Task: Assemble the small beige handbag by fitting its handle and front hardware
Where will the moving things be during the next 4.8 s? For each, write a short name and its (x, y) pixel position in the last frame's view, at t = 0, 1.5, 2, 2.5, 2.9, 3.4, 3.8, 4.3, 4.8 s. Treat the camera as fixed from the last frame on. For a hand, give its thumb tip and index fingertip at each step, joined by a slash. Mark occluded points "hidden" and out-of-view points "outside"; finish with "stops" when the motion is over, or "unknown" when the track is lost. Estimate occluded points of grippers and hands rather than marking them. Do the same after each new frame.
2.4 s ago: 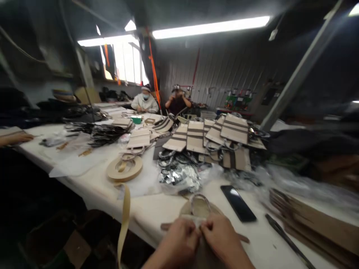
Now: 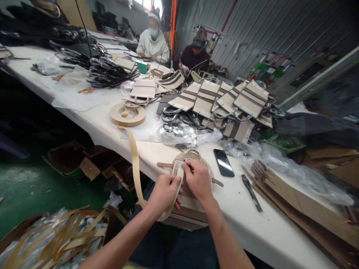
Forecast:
beige handbag panel with handles: (190, 196) (193, 195) (192, 188) (191, 181) (195, 195) (194, 196) (195, 195) (195, 191) (186, 191)
tan adhesive tape strip: (139, 191) (141, 183) (138, 176) (136, 169) (142, 173) (142, 183) (135, 182) (149, 194) (156, 176)

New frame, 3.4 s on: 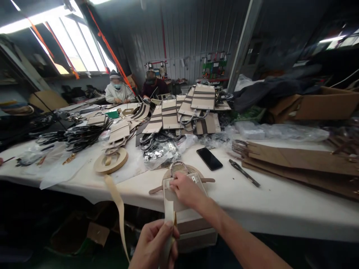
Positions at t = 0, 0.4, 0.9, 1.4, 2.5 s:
beige handbag panel with handles: (188, 205) (186, 205) (180, 201) (180, 205) (182, 203)
tan adhesive tape strip: (122, 220) (114, 224) (140, 227) (149, 205) (153, 207)
left hand: (176, 216)/(179, 235) (163, 209)/(168, 218) (198, 212)/(201, 233) (198, 186)/(205, 199) (201, 188)/(207, 200)
right hand: (172, 183)/(173, 188) (171, 202)/(166, 190) (193, 194)/(194, 194) (192, 175)/(192, 178) (194, 180)/(192, 183)

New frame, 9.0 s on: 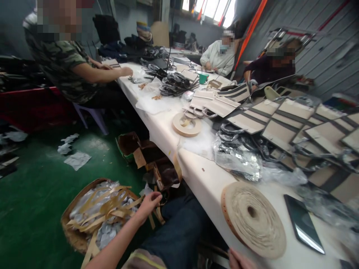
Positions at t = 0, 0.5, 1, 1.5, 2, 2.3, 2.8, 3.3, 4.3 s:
tan adhesive tape strip: (177, 166) (181, 165) (169, 163) (150, 164) (134, 178) (137, 163) (133, 171) (146, 198) (159, 196)
left hand: (163, 194)/(162, 195) (188, 182)/(186, 176) (180, 177)/(174, 183) (151, 173)/(147, 169) (131, 191)/(127, 195) (141, 169)/(144, 165) (136, 163)/(126, 149) (183, 247)/(192, 199) (187, 236)/(184, 232)

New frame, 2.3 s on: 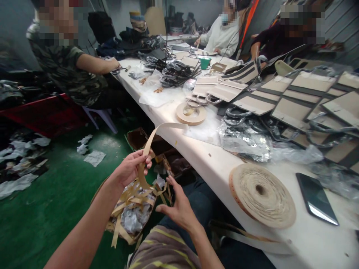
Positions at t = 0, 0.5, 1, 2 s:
tan adhesive tape strip: (146, 152) (146, 160) (174, 186) (183, 182)
left hand: (150, 157)/(152, 154) (146, 153)/(135, 142) (194, 219)/(199, 181) (197, 211)/(194, 208)
right hand: (158, 206)/(169, 177) (183, 202)/(176, 202) (194, 204)/(191, 195) (201, 205)/(196, 206)

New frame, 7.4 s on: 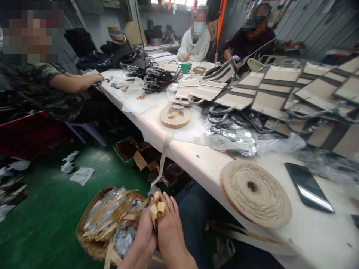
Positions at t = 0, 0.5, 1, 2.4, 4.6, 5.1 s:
tan adhesive tape strip: (158, 205) (162, 208) (167, 210) (143, 225) hidden hidden

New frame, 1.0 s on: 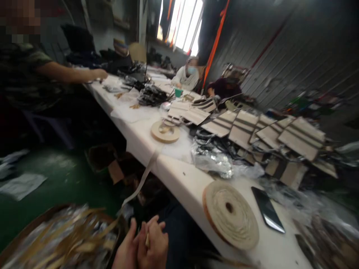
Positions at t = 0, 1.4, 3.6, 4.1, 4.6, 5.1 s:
tan adhesive tape strip: (147, 238) (112, 261) hidden hidden hidden hidden
left hand: (142, 220)/(149, 215) (112, 228)/(127, 227) unknown
right hand: (144, 228)/(141, 232) (106, 255)/(102, 256) unknown

